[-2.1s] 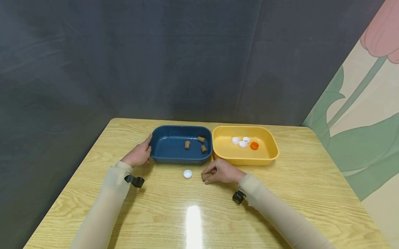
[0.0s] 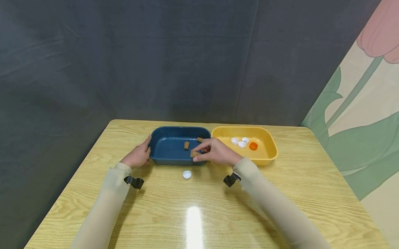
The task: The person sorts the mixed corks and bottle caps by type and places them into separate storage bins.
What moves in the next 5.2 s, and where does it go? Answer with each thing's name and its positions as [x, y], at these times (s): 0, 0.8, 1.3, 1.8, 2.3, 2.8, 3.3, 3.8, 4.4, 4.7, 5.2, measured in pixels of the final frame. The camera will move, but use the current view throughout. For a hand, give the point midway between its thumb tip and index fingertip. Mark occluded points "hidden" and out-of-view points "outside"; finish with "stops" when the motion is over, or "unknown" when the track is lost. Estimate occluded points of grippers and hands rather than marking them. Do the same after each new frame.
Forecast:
brown cork: [194, 154] [187, 137] [187, 137] [187, 137] [187, 137] [197, 149] stops
right hand: [197, 157] [190, 139] [190, 139] [191, 138] [190, 139] [192, 140] [184, 153] [185, 175] [188, 178] stops

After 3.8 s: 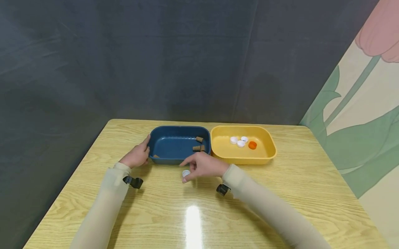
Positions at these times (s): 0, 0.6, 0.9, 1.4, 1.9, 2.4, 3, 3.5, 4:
white bottle cap: [186, 174] [186, 174] [187, 174] [187, 177] [188, 178] [192, 179] [200, 171] [210, 159] [222, 144]
right hand: [185, 174] [188, 178] [189, 179] [189, 180] [190, 182] [194, 183] [203, 175] [212, 163] [224, 147]

